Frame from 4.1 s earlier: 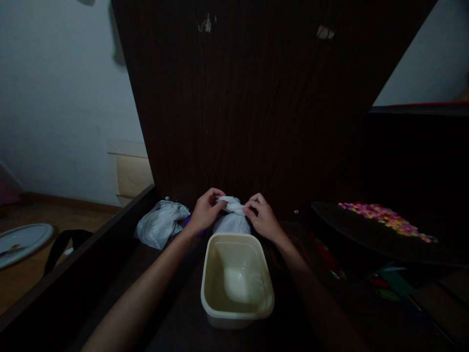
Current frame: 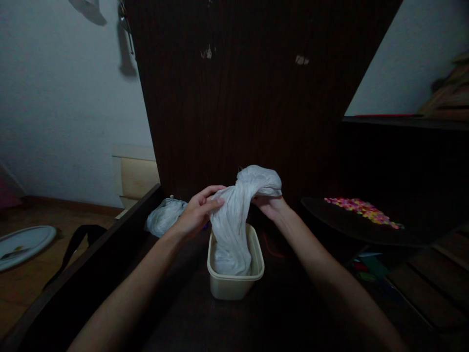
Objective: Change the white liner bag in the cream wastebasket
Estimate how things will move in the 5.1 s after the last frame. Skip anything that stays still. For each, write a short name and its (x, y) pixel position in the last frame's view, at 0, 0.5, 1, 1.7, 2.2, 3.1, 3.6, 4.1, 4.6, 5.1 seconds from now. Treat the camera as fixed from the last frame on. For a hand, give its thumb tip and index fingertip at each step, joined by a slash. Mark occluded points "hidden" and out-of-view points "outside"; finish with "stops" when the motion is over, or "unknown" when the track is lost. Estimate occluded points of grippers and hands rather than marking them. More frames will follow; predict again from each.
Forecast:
white plastic liner bag: (234, 215) (230, 214) (235, 213) (228, 237) (224, 235) (232, 204) (240, 220) (238, 213) (223, 210) (236, 218)
left hand: (228, 202)/(226, 190) (218, 164)/(218, 155) (223, 156)/(233, 144) (221, 182)/(230, 172) (196, 220)/(199, 214) (221, 201)/(213, 171) (210, 198)/(211, 197) (191, 148)/(191, 156) (198, 129)/(190, 125) (252, 198)/(266, 144)
right hand: (258, 176)/(258, 181) (258, 181)/(256, 195) (245, 190)/(243, 192) (225, 207)/(226, 198) (218, 211)/(218, 217) (247, 185)/(242, 189) (263, 207)/(258, 207) (259, 230)/(257, 219) (226, 262)/(227, 262) (266, 165)/(257, 161)

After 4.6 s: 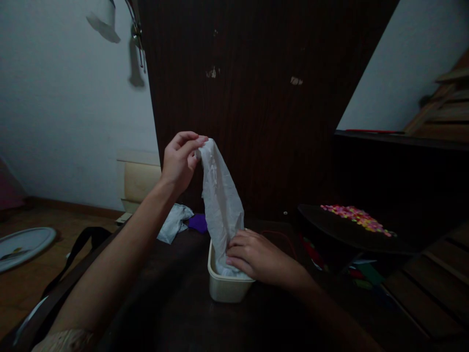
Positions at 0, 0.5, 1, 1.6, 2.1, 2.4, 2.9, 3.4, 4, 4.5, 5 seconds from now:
white plastic liner bag: (224, 215) (236, 222) (249, 222) (246, 246) (234, 262) (231, 263) (230, 251) (230, 260) (233, 263) (231, 249) (234, 255)
cream wastebasket: (231, 276) (231, 276) (231, 276) (231, 276) (231, 276) (231, 276) (231, 276) (231, 276) (231, 276) (233, 250) (234, 252)
left hand: (204, 142)/(196, 139) (250, 205)/(262, 161) (238, 206)/(256, 178) (235, 240)/(241, 251) (220, 253)/(228, 269) (206, 231)/(190, 249) (197, 263)/(189, 266) (202, 290)/(199, 287) (218, 295)/(210, 281) (223, 279)/(210, 264) (220, 282)/(212, 265)
right hand: (226, 264)/(227, 264) (262, 177)/(255, 173) (279, 201)/(278, 213) (277, 215)/(272, 210) (244, 245)/(252, 244) (251, 245)/(264, 252) (267, 240)/(260, 239) unknown

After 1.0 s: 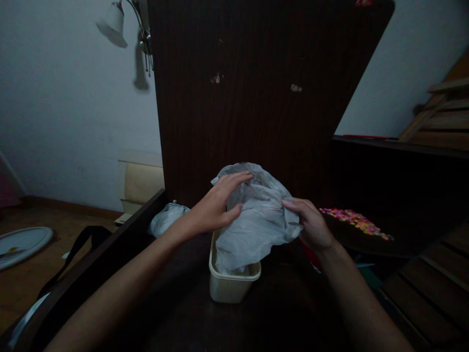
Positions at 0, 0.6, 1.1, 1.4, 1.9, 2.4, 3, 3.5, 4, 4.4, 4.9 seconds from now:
white plastic liner bag: (251, 221) (247, 245) (235, 260) (232, 262) (230, 251) (230, 260) (233, 264) (231, 250) (234, 256) (233, 255) (229, 253)
cream wastebasket: (234, 276) (234, 276) (234, 276) (234, 276) (234, 276) (234, 276) (234, 276) (233, 250) (235, 252) (233, 248) (233, 248)
left hand: (239, 205)/(258, 179) (236, 239)/(243, 249) (222, 251)/(229, 267) (208, 229)/(193, 247) (198, 263)/(190, 266) (202, 291)/(199, 287) (217, 296)/(209, 282) (223, 280)/(210, 265) (219, 283)/(212, 266) (217, 268)/(209, 260) (208, 263)/(201, 273)
right hand: (279, 201)/(279, 213) (278, 214)/(273, 209) (244, 245)/(252, 244) (251, 245)/(264, 252) (267, 241)/(260, 240) unknown

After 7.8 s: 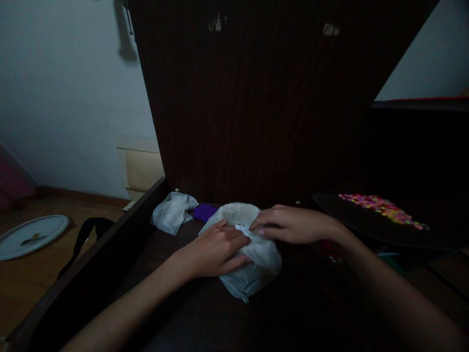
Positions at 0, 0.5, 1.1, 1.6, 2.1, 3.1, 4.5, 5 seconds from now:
left hand: (249, 259)/(247, 250) (245, 256)/(250, 257) (222, 258)/(226, 243) (213, 249)/(216, 250) (213, 244)/(214, 244) (210, 232)/(221, 221) (233, 266)/(215, 211) (240, 233)/(235, 211)
right hand: (259, 235)/(251, 237) (262, 214)/(269, 224) (268, 230)/(275, 241) (266, 258)/(268, 269) (258, 254)/(263, 264) (264, 225)/(260, 218) (269, 210)/(266, 207) (238, 241)/(232, 239)

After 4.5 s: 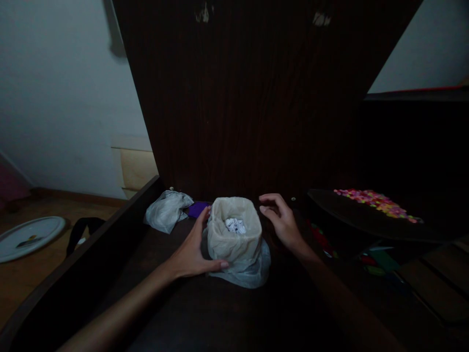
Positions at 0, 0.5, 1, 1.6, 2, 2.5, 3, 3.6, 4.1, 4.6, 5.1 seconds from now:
brown wastebasket rim ring: (284, 234) (284, 234) (284, 234) (284, 234) (284, 234) (287, 237) (285, 218) (238, 218) stops
left hand: (225, 263)/(207, 208) (232, 230)/(228, 207) (228, 228)/(228, 209) (228, 228)/(228, 208) (233, 232)/(231, 205) (230, 241)/(225, 199) (230, 243)/(222, 197) (227, 244)/(221, 195) (225, 236)/(221, 196) (226, 238)/(223, 200) (227, 239)/(225, 202)
right hand: (261, 206)/(259, 203) (231, 238)/(225, 236) (233, 239)/(233, 240) (248, 206)/(235, 203) (296, 254)/(282, 216) (292, 261)/(275, 219) (282, 243)/(270, 193) (241, 245)/(231, 199) (248, 242)/(243, 189) unknown

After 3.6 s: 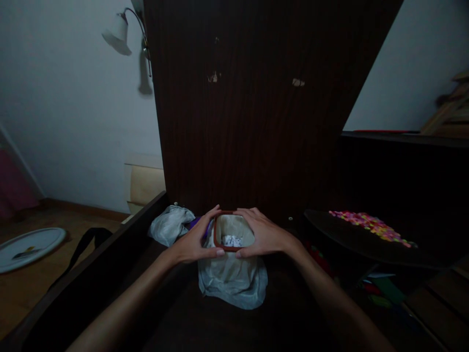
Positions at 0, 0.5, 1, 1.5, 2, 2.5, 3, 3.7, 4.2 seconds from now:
left hand: (224, 255)/(221, 210) (223, 248)/(221, 212) (224, 250)/(223, 215) (225, 250)/(224, 216) (223, 280)/(209, 220) (199, 269)/(211, 260) (198, 240)/(200, 244) unknown
right hand: (237, 258)/(230, 214) (244, 255)/(241, 206) unknown

